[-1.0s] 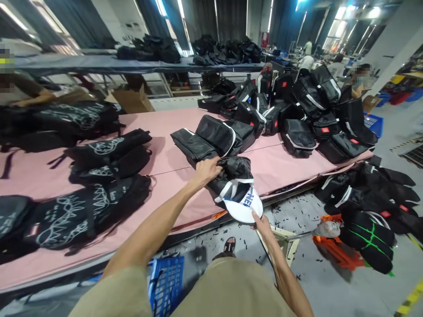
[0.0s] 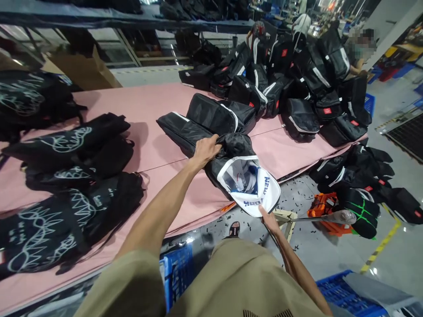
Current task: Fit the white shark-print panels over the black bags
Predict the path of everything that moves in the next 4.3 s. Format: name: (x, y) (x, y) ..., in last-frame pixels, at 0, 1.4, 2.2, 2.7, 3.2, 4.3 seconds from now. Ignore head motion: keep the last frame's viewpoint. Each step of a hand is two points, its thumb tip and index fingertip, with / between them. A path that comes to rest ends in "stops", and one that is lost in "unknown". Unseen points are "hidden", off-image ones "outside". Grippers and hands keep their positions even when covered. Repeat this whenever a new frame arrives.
backpack with black lining and white NEW YORK shark print: (242, 174) (320, 240) (321, 220) (328, 226) (316, 210) (321, 234)
left hand: (219, 144)/(217, 140) (313, 215)/(344, 212) unknown

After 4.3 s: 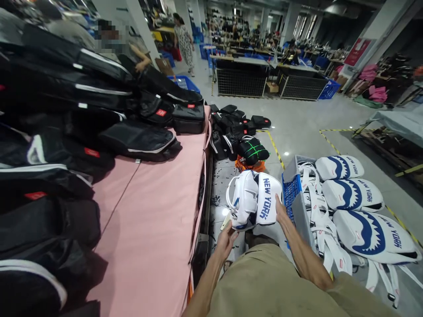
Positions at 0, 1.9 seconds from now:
backpack with black lining and white NEW YORK shark print: (254, 200) (236, 211)
left hand: (234, 218)/(236, 219) (243, 179)/(242, 179)
right hand: (276, 192)/(272, 200) (245, 152)/(251, 162)

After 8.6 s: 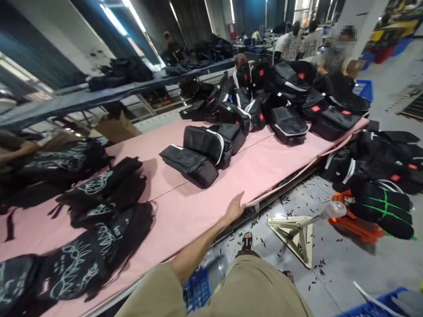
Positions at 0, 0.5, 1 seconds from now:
black inside-out bag with white zipper: (190, 166) (201, 171) (215, 177)

